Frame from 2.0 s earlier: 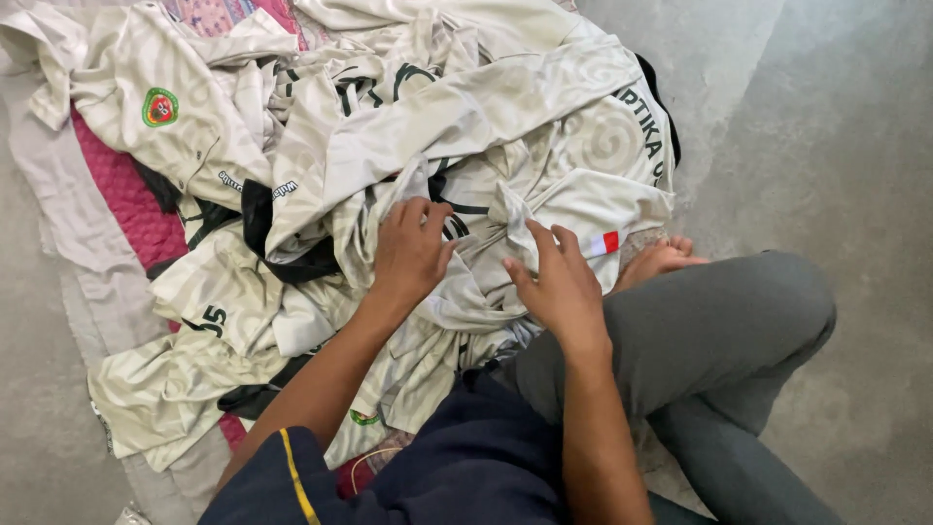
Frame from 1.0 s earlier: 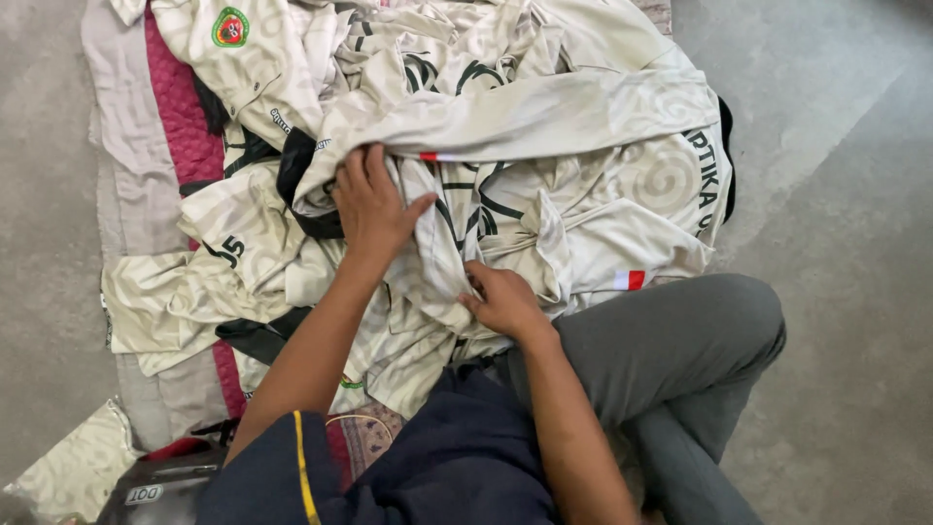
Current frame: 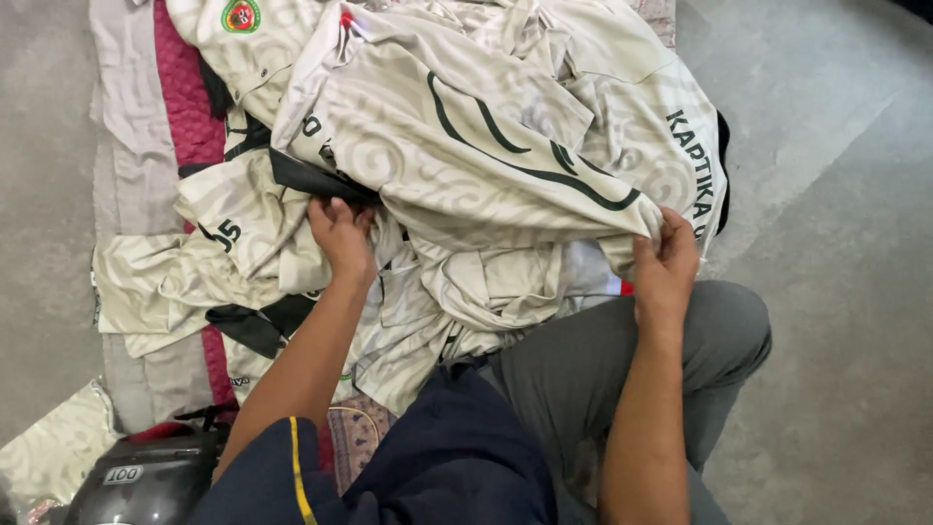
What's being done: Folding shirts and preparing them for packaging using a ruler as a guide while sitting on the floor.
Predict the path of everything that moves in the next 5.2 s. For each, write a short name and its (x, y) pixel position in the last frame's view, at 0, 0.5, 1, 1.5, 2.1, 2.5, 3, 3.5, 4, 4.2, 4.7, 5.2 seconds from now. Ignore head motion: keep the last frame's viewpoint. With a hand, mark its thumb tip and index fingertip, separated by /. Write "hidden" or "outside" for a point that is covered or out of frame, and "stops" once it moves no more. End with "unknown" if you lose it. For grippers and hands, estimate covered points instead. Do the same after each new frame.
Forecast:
white long-sleeved jersey with black collar: (466, 153) (464, 154) (522, 173) (564, 201) (575, 218) (686, 219) outside outside outside outside outside outside
left hand: (337, 194)/(326, 189) (350, 176)/(346, 171) (595, 290)/(633, 273) (531, 312)/(516, 266) (487, 127)/(501, 128) (726, 89)/(752, 62) outside outside outside (904, 417)/outside outside outside
right hand: (634, 236)/(656, 207) (578, 251)/(598, 214) (603, 235)/(676, 180) (645, 225)/(668, 168) (727, 202)/(706, 184) (880, 288)/(877, 259) outside outside outside outside outside outside

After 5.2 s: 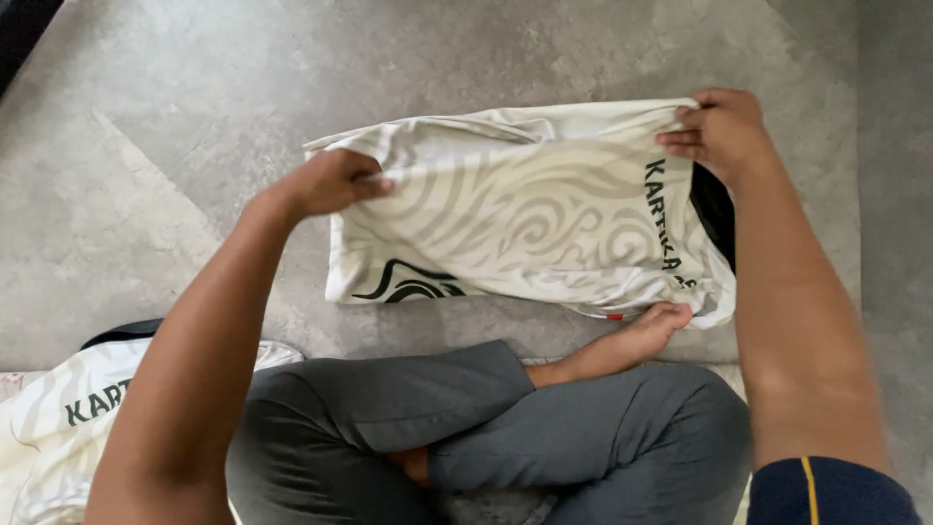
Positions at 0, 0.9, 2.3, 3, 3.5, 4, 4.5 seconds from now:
white long-sleeved jersey with black collar: (525, 219) (543, 204) (535, 215) (532, 188) (532, 194) (531, 197) (526, 199)
left hand: (389, 188)/(376, 194) (436, 282)/(429, 252) (459, 269)/(457, 267) (444, 286)/(447, 265) (458, 293)/(461, 266) (456, 264)/(451, 254) (358, 288)/(365, 271)
right hand: (682, 117)/(683, 106) (586, 314)/(576, 252) (563, 275)/(561, 268) (558, 291)/(571, 268) (547, 280)/(556, 277) (552, 289)/(552, 266) (570, 280)/(565, 268)

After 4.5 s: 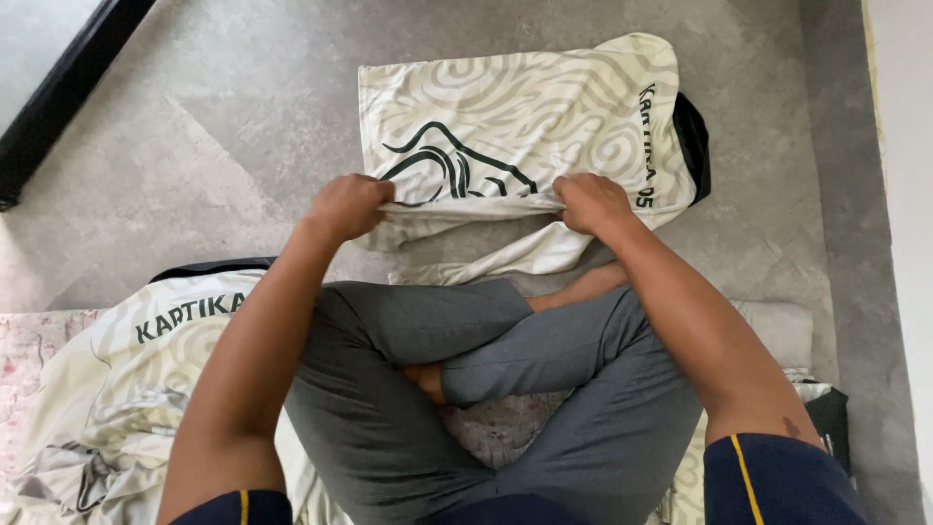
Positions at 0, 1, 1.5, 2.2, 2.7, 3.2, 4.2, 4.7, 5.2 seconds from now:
white long-sleeved jersey with black collar: (528, 134) (520, 153) (509, 137) (511, 53) (513, 50) (516, 102) (518, 131) (513, 126) (512, 122)
left hand: (378, 217)/(384, 203) (360, 244)/(366, 242) (362, 133)/(352, 105) outside (385, 146)/(378, 91) (385, 235)/(391, 187) (346, 223)/(349, 213) (334, 226)/(339, 221) (335, 228)/(339, 222)
right hand: (569, 213)/(565, 204) (584, 236)/(587, 234) (637, 109)/(643, 90) outside (588, 165)/(588, 106) (571, 227)/(570, 193) (623, 216)/(635, 226) (651, 227)/(665, 197) (665, 236)/(654, 213)

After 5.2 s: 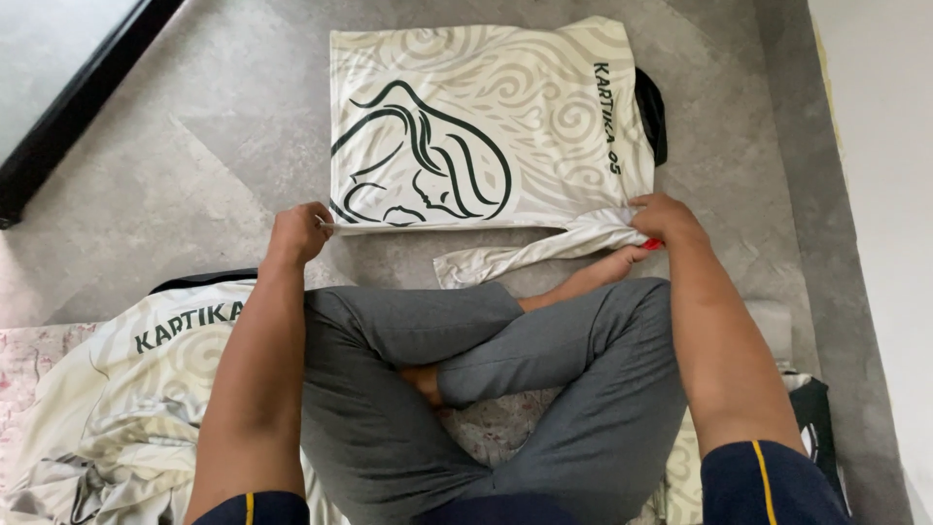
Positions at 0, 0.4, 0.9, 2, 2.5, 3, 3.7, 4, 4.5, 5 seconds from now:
white long-sleeved jersey with black collar: (488, 128) (488, 128) (490, 128) (489, 128) (488, 144) stops
left hand: (325, 235)/(328, 229) (327, 236)/(330, 228) (326, 230)/(327, 224) (315, 215)/(319, 211) (314, 215)/(315, 213) (304, 199)/(303, 194) (310, 239)/(314, 235) (326, 218)/(302, 205) (315, 199)/(308, 194) (405, 249)/(403, 233)
right hand: (637, 230)/(627, 210) (644, 217)/(641, 217) (653, 216)/(647, 217) (657, 176)/(651, 182) (648, 194)/(645, 197) (660, 184)/(660, 180) (651, 209)/(648, 201) (650, 198)/(659, 184) (645, 177)/(647, 173) (631, 198)/(631, 191)

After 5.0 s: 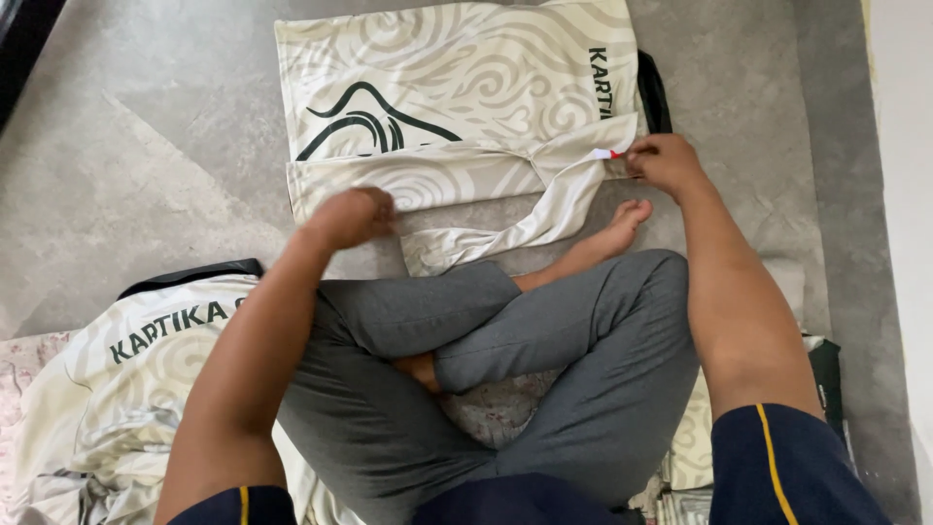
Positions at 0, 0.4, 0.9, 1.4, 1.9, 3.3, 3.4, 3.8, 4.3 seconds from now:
left hand: (390, 232)/(386, 214) (410, 230)/(407, 220) (343, 195)/(310, 161) (307, 214)/(297, 213) (308, 216)/(298, 212) (291, 166)/(279, 159) (302, 170)/(279, 157) (334, 198)/(318, 194) (338, 197)/(308, 191)
right hand: (628, 163)/(628, 155) (619, 162)/(627, 148) (625, 163)/(631, 132) (653, 175)/(666, 155) (663, 169)/(669, 162) (655, 138)/(655, 135) (649, 140)/(658, 134) (636, 168)/(631, 163) (646, 159)/(645, 154)

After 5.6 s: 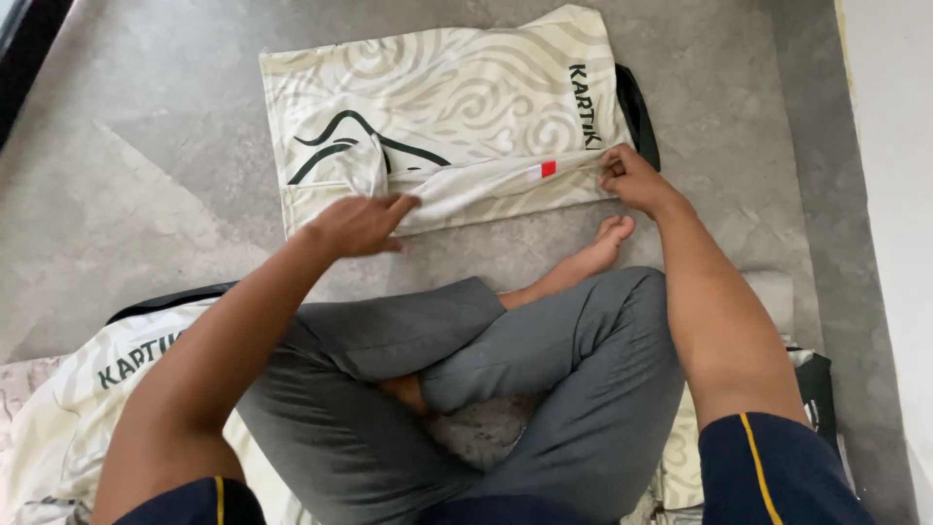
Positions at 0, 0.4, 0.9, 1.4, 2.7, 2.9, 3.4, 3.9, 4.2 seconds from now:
left hand: (400, 243)/(411, 204) (381, 220)/(384, 201) (360, 212)/(347, 196) (372, 191)/(372, 187) (357, 250)/(356, 234) (357, 254)/(357, 238) (358, 248)/(357, 235) stops
right hand: (597, 181)/(595, 164) (601, 181)/(596, 173) (609, 167)/(603, 171) (610, 166)/(604, 171) (549, 165)/(545, 162) (534, 166)/(537, 164) (536, 191)/(536, 180) (540, 186)/(538, 182) (542, 174)/(547, 173)

